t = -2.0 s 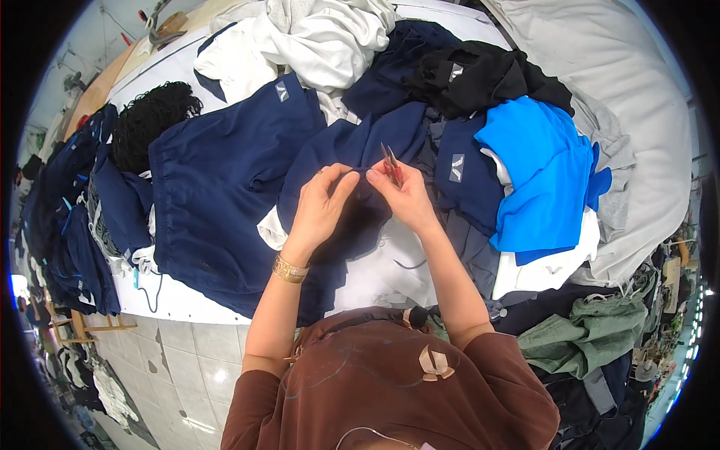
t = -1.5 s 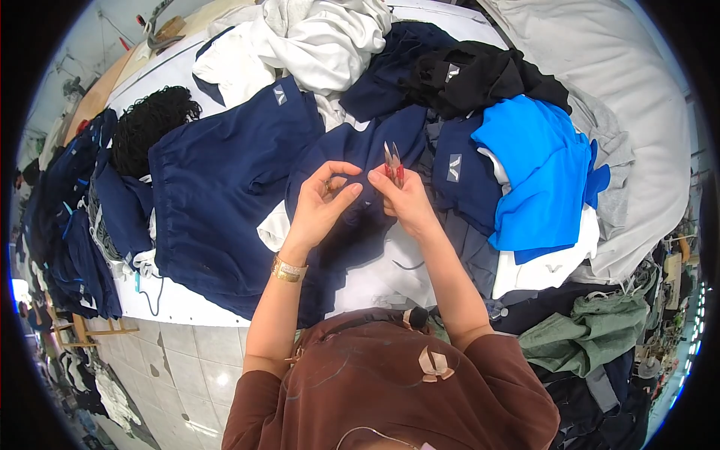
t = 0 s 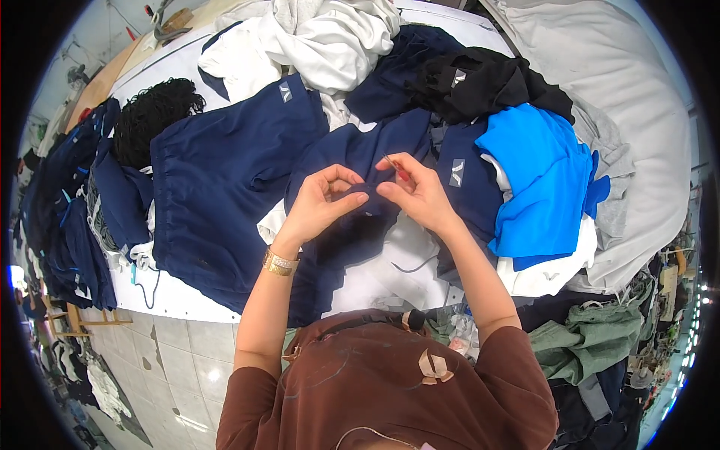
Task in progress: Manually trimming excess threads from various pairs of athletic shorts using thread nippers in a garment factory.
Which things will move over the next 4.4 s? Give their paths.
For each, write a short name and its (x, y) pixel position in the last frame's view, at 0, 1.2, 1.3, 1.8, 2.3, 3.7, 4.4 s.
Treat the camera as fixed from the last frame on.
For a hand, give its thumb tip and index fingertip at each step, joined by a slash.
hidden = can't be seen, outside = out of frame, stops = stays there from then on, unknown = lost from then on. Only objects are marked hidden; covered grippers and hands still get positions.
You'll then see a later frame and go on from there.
navy blue athletic shorts: (360, 180) (352, 179) (346, 178) (353, 177) (333, 170) (339, 176) (343, 172)
red-handled thread nippers: (401, 172) (440, 143) (432, 144) (425, 145) (435, 136) (425, 151) (417, 155)
left hand: (364, 199)/(358, 185) (288, 193)/(303, 192) (282, 184)/(302, 183) (306, 209)/(293, 200) (270, 205)/(280, 191) (280, 209)/(285, 174) (282, 203)/(292, 196)
right hand: (381, 182)/(382, 171) (422, 143)/(426, 157) (416, 141)/(421, 158) (411, 141)/(414, 159) (417, 132)/(417, 147) (408, 143)/(409, 155) (394, 150)/(400, 157)

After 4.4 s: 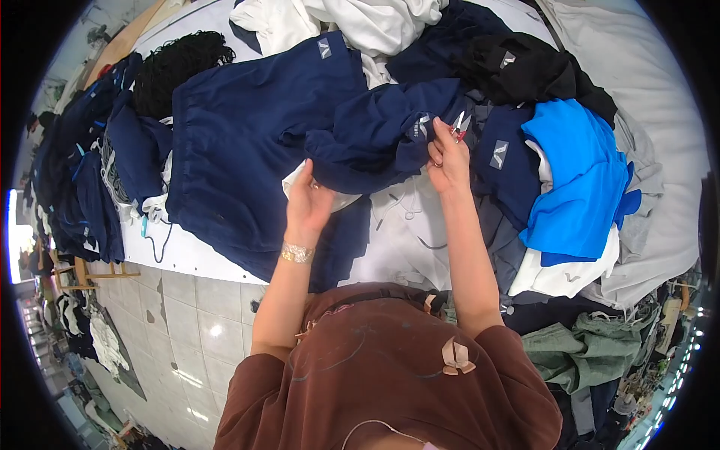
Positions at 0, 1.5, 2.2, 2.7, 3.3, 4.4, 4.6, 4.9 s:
red-handled thread nippers: (459, 128) (465, 169) (449, 162) (390, 181) (389, 176) (429, 171) (434, 171) (417, 154)
left hand: (310, 160)/(321, 154) (330, 172)/(339, 174) (337, 173)/(345, 162) (354, 181)/(339, 149) (355, 179)/(338, 141) (314, 165)/(314, 158) (308, 167)/(313, 166) (331, 170)/(349, 173)
right hand: (436, 120)/(441, 128) (446, 158)/(439, 160) (427, 153)/(433, 155) (388, 192)/(393, 185) (387, 187)/(400, 178) (447, 152)/(437, 158) (421, 159)/(415, 166) (392, 151)/(398, 166)

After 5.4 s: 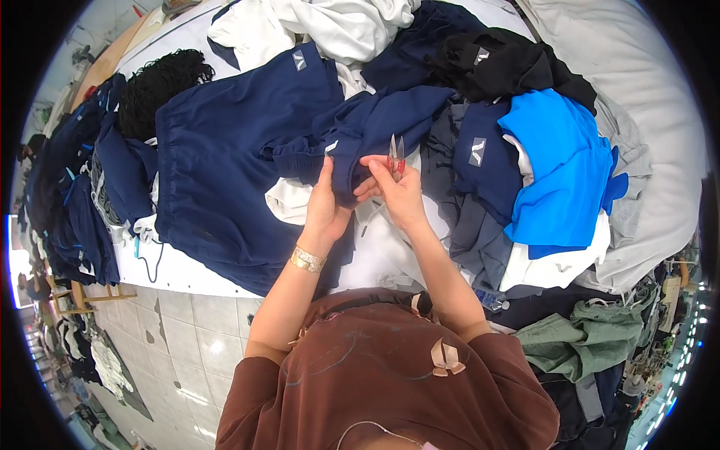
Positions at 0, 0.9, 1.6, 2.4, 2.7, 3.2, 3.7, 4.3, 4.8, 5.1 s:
navy blue athletic shorts: (358, 133) (375, 150) (377, 162) (365, 11) (361, 30) (346, 50) (294, 54) (422, 79) (398, 97) (395, 106)
red-handled thread nippers: (396, 157) (456, 190) (463, 186) outside outside outside outside outside (592, 24) (588, 27)
left hand: (329, 158)/(353, 162) (303, 176)/(298, 176) (326, 178)/(322, 161) unknown
right hand: (375, 160)/(363, 162) (445, 177)/(457, 183) (429, 216)/(460, 202) outside outside outside outside outside outside (565, 2)/outside

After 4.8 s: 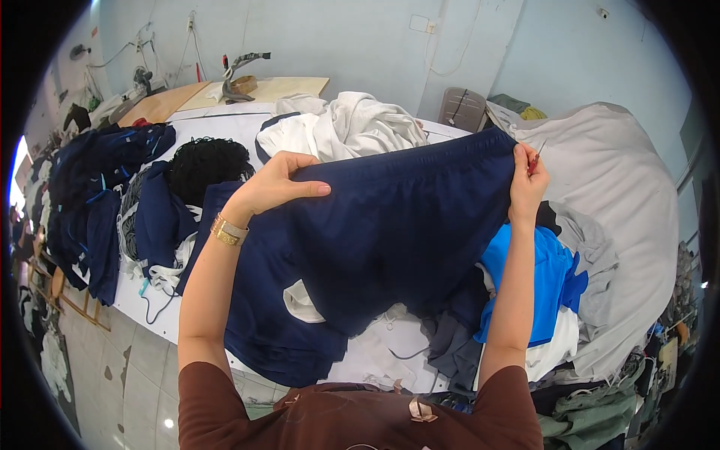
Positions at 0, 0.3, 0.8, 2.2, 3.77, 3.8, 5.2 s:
navy blue athletic shorts: (399, 231) (398, 236) (390, 236) (275, 270) stops
red-handled thread nippers: (536, 160) (533, 163) (498, 197) hidden (459, 294) (444, 292) (387, 324)
white athletic shorts: (304, 301) (304, 301) (304, 301) (304, 301) (372, 289) (367, 297) (347, 326)
left hand: (330, 190)/(328, 186) (327, 191)/(327, 186) (352, 186)/(361, 182) (214, 183)/(213, 169) (299, 306)/(283, 303) (298, 317)/(284, 319) (329, 349)/(325, 347)
right hand: (519, 145)/(515, 144) (516, 149)/(511, 148) (475, 175)/(466, 165) (411, 337)/(407, 333) (439, 286)/(439, 293) (423, 285)/(424, 291) (375, 329)/(385, 327)

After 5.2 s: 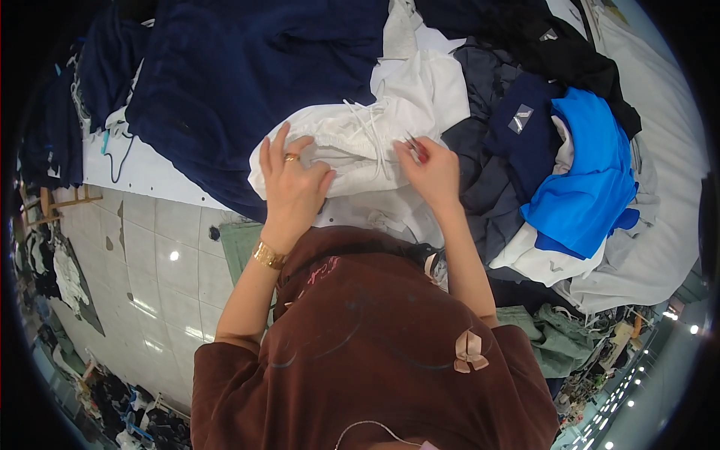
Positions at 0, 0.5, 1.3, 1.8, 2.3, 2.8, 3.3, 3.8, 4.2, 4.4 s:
red-handled thread nippers: (414, 147) (372, 156) (411, 119) (504, 83) (510, 91) (495, 81) (492, 86) (464, 107) (441, 140) (457, 127)
white athletic shorts: (360, 144) (351, 144) (343, 144) (371, 137) (382, 133) (376, 133) (375, 134) (391, 140) (399, 142) (347, 135)
left hand: (329, 175)/(325, 171) (294, 137)/(310, 121) (285, 114)/(282, 110) (284, 88)/(297, 105) (294, 83)/(304, 99) (287, 79)/(297, 94) (285, 75)/(288, 85) (362, 193)/(364, 163) (380, 128)/(367, 122) (276, 36)/(289, 60)
right hand: (396, 152)/(410, 150) (346, 157)/(350, 145) (397, 123)/(409, 118) (487, 82)/(473, 93) (495, 87)/(483, 96) (478, 82)/(468, 91) (473, 86)/(465, 95) (467, 110)/(465, 102) (441, 147)/(432, 136) (445, 129)/(435, 123)

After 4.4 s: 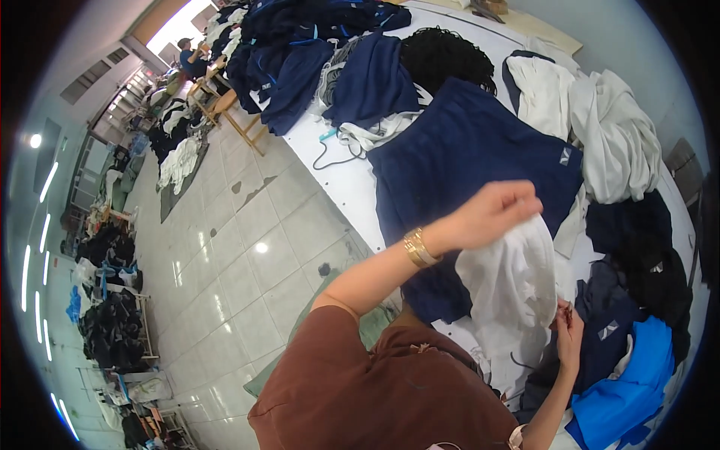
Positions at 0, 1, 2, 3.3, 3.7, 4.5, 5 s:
red-handled thread nippers: (567, 315) (681, 250) hidden hidden hidden hidden hidden
white athletic shorts: (512, 281) (559, 220) (584, 226) (615, 247) (620, 236) (608, 222) (591, 264)
left hand: (534, 207)/(527, 222) (503, 53)/(514, 74) (553, 67)/(555, 87) (580, 108)/(552, 97) (574, 100)/(546, 81) (549, 123)/(526, 95) (529, 244)/(529, 220)
right hand: (560, 312)/(556, 305) (660, 230)/(652, 222) (688, 239)/(681, 228) unknown

